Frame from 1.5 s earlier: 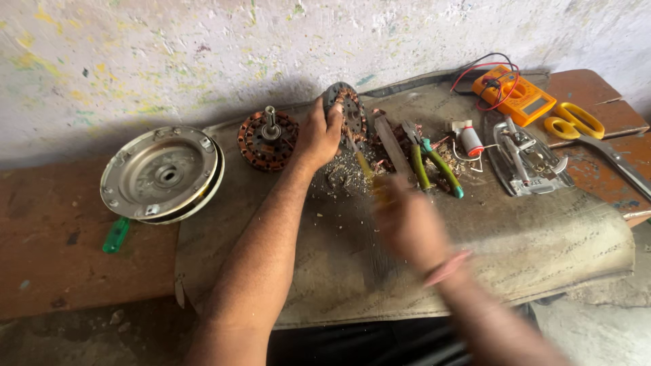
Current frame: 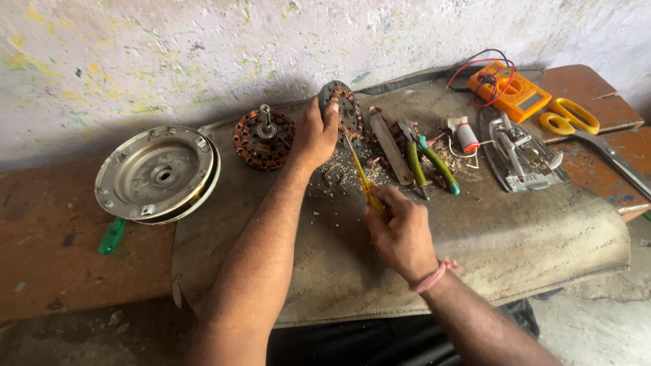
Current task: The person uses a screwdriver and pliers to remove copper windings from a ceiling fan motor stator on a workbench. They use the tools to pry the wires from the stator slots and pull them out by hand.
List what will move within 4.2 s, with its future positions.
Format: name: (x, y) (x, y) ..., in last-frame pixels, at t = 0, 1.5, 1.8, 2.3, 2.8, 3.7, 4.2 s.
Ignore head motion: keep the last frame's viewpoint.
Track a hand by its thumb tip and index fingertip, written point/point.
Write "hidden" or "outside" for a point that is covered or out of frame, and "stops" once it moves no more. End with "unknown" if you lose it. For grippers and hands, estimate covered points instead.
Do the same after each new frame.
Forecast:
dark slotted fan stator with partial copper windings: (343, 113) (341, 100) (334, 107) (343, 120) (348, 125) stops
yellow-handled screwdriver: (364, 180) (333, 178) (396, 184) (384, 169) stops
green-handled cutting pliers: (422, 153) (422, 153) (422, 153) (422, 153) (416, 155) (366, 247) (405, 167)
left hand: (334, 107)/(326, 99) (305, 103)/(330, 102) (298, 101)/(321, 98) (322, 106)/(332, 121) (332, 109)/(335, 126) (326, 111)/(332, 129) (331, 109)/(337, 125)
right hand: (369, 210)/(372, 193) (398, 178)/(389, 159) (452, 191)/(448, 175) (433, 162)/(429, 152) (418, 179)/(435, 176) (392, 272)/(376, 261) (413, 191)/(429, 161)

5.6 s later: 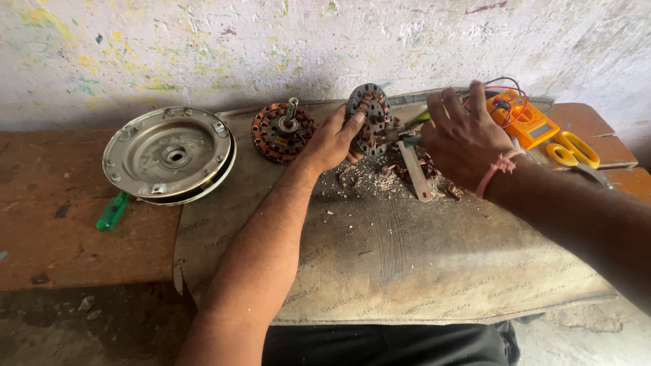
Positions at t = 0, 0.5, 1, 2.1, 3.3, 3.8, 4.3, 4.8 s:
dark slotted fan stator with partial copper windings: (368, 120) (369, 119) (368, 119) (372, 123) (360, 124) (359, 123) (361, 94) (371, 96)
green-handled cutting pliers: (414, 129) (413, 131) (410, 128) (397, 146) (382, 139) (383, 139) (379, 134) (380, 140)
left hand: (360, 112)/(363, 109) (360, 112)/(364, 112) (359, 111)/(363, 113) (361, 111)/(360, 99) (350, 105)/(349, 85) (355, 114)/(350, 88) (356, 103)/(348, 67) (359, 102)/(355, 68)
right hand: (437, 143)/(443, 127) (437, 151)/(426, 134) (444, 152)/(424, 135) (399, 166)/(396, 166) (386, 169)/(377, 163) (392, 167)/(380, 161) (376, 153)/(373, 154) (363, 169)/(374, 160)

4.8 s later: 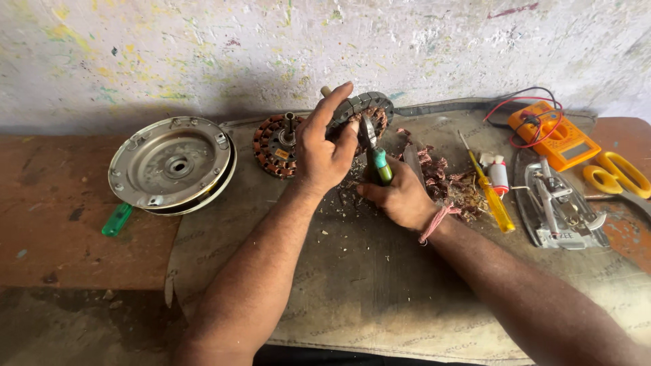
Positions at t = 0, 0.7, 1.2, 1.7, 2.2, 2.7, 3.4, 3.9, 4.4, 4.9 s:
dark slotted fan stator with partial copper windings: (363, 117) (356, 134) stops
left hand: (351, 123)/(345, 87) (352, 128)/(350, 101) (346, 128)/(342, 101) (347, 130)/(343, 103) (346, 131)/(343, 103) (346, 131)/(344, 103) (346, 132)/(348, 106) stops
right hand: (360, 190)/(372, 181) (381, 180)/(373, 176) (380, 181)/(366, 176) (380, 187)/(363, 180) (381, 186)/(365, 176) (374, 183)/(367, 179) (359, 194)/(366, 189) (375, 181)/(376, 177) (383, 186)/(365, 174) (379, 175)/(373, 176)

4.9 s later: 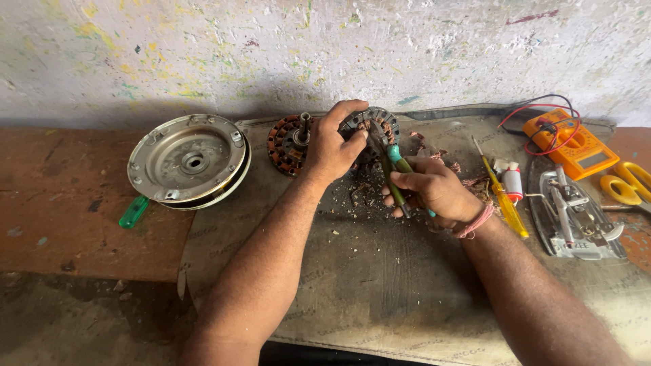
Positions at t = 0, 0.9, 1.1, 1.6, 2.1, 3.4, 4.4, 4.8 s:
dark slotted fan stator with partial copper windings: (371, 135) (372, 133) (371, 134) (372, 135) (367, 135) (382, 140) stops
green-handled cutting pliers: (395, 166) (396, 162) (395, 163) (393, 157) (392, 153) (404, 176) stops
left hand: (364, 134)/(366, 106) (368, 133)/(368, 102) (367, 134)/(367, 104) (367, 131)/(367, 100) (364, 130)/(363, 99) (370, 145)/(377, 118) stops
right hand: (395, 176)/(388, 176) (389, 185)/(385, 182) (394, 181)/(390, 170) (394, 186)/(383, 178) (394, 174)/(387, 173) (397, 204)/(412, 208) (395, 190)/(398, 203) (398, 194)/(407, 208)

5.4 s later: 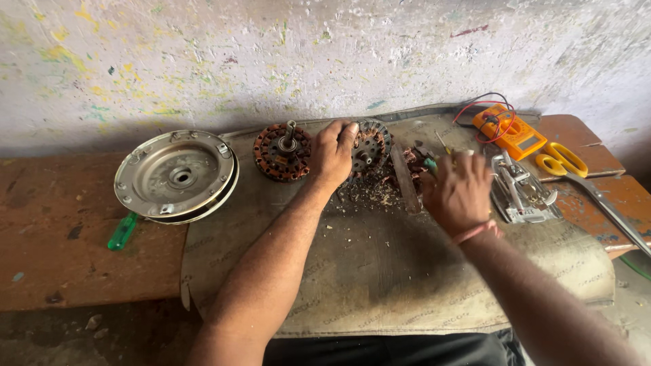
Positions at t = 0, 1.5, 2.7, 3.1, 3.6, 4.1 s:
green-handled cutting pliers: (431, 167) (450, 171) stops
flat metal bar: (404, 178) (405, 126) (409, 128) (402, 131) (399, 134) (403, 129)
right hand: (426, 177)/(444, 169) (394, 149)/(401, 143) (398, 154)/(404, 133) (392, 162)/(400, 135) (387, 160)/(399, 127) (389, 156)/(400, 124)

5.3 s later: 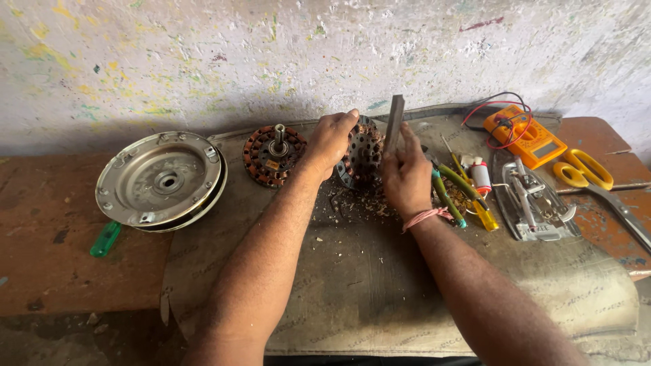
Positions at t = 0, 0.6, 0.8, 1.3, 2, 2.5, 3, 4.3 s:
flat metal bar: (393, 131) (379, 135) (373, 148) (403, 147) (378, 140) (370, 163) (381, 140) (382, 141)
left hand: (356, 112)/(355, 117) (354, 110)/(353, 133) (351, 111)/(356, 127) (355, 110)/(359, 121) (354, 110)/(353, 133) (351, 109)/(355, 124) (355, 111)/(360, 121) (357, 114)/(359, 128)
right hand: (386, 154)/(401, 122) (377, 163)/(392, 125) (370, 176)/(381, 139) (402, 167)/(412, 134) (378, 165)/(388, 134) (374, 192)/(383, 150) (383, 165)/(395, 131) (382, 165)/(394, 129)

